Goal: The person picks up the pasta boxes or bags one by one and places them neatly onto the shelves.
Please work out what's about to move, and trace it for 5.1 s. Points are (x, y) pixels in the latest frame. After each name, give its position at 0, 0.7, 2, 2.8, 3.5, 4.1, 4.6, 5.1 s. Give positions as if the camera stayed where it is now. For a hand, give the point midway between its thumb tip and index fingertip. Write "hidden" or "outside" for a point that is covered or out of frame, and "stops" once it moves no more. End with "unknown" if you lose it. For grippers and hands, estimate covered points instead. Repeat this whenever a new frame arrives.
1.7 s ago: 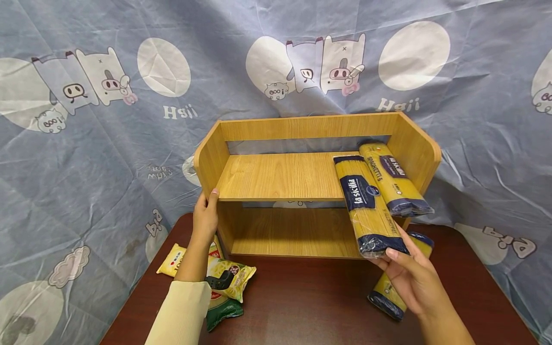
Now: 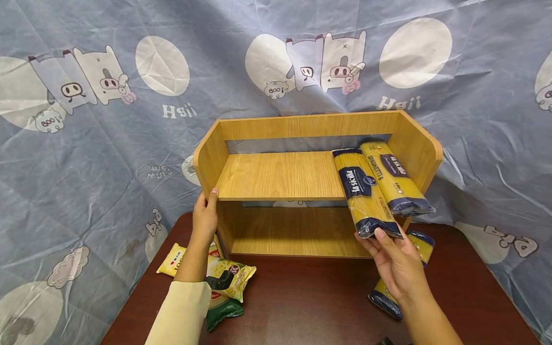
yellow and navy spaghetti bag: (365, 193) (362, 185) (359, 179) stops
yellow and navy spaghetti bag: (388, 287) (388, 287) (388, 287) (388, 287) (388, 287) (388, 287) (396, 274) (397, 274)
right hand: (384, 221) (380, 210) (379, 219) (397, 238) (417, 260) (424, 274) (420, 277) unknown

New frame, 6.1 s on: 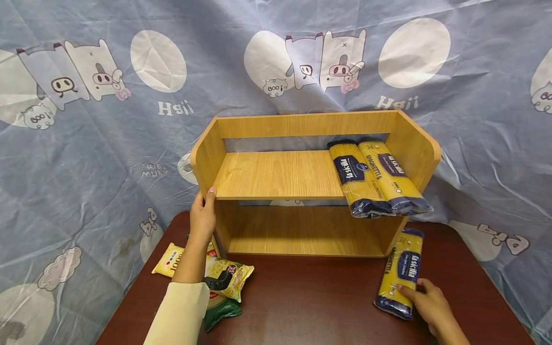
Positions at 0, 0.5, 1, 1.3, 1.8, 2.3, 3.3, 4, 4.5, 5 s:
yellow and navy spaghetti bag: (401, 273) (404, 272) (402, 274) (402, 276) (405, 277) (408, 277) (407, 277) (409, 272) (413, 270) (418, 268)

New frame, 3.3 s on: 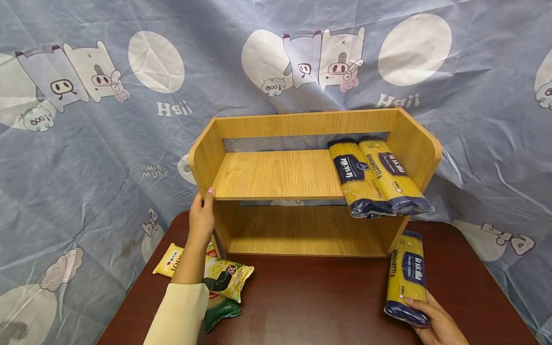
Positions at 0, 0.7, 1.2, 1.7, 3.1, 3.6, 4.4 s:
yellow and navy spaghetti bag: (408, 278) (410, 274) (414, 271) (418, 269) (433, 256) (440, 250) (459, 243)

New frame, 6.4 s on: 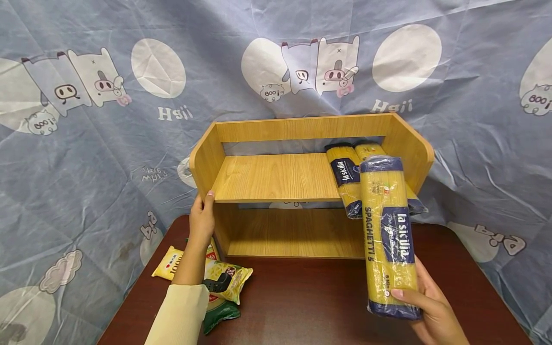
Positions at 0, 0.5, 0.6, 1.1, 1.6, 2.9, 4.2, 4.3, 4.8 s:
yellow and navy spaghetti bag: (389, 237) (371, 235) (367, 235) (348, 237) (338, 235) (329, 231) (327, 210) (327, 208) (326, 204)
right hand: (403, 267) (387, 266) (384, 265) (367, 263) (355, 260) (342, 252) (345, 227) (345, 224) (347, 219)

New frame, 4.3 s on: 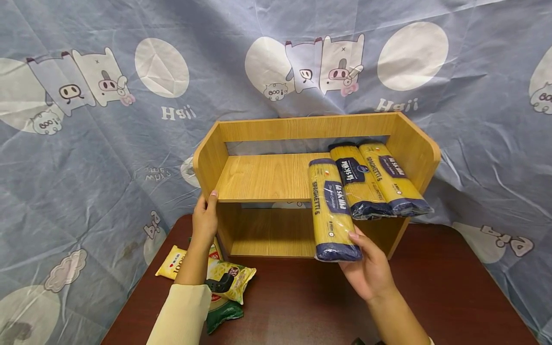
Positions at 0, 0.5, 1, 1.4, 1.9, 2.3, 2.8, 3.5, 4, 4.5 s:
yellow and navy spaghetti bag: (331, 208) (330, 204) (330, 205) (331, 204) (329, 196) (328, 191) (326, 182) stops
left hand: (220, 188) (220, 188) (220, 188) (220, 188) (220, 188) (220, 188) (220, 188) (220, 188) (217, 193) (211, 206)
right hand: (350, 224) (352, 220) (349, 232) (344, 233) (342, 224) (340, 218) (339, 208) (338, 211) (353, 223) (364, 232)

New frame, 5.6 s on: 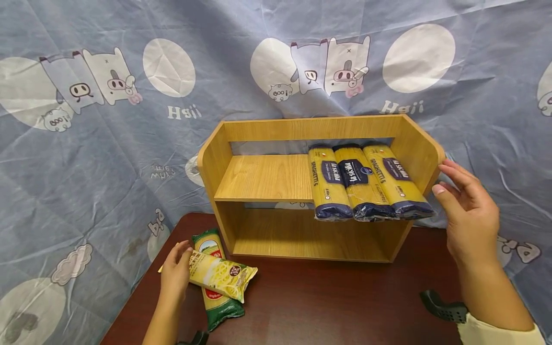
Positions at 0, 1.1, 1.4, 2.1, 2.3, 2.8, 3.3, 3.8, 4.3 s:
light yellow pasta bag: (209, 271) (209, 271) (209, 271) (208, 273) (205, 276) (200, 278) (203, 279) (201, 275) (200, 276)
left hand: (193, 244) (196, 279) (197, 279) (203, 278) (201, 281) (196, 282) (195, 270) (197, 272) (190, 276)
right hand: (445, 176) (436, 150) stops

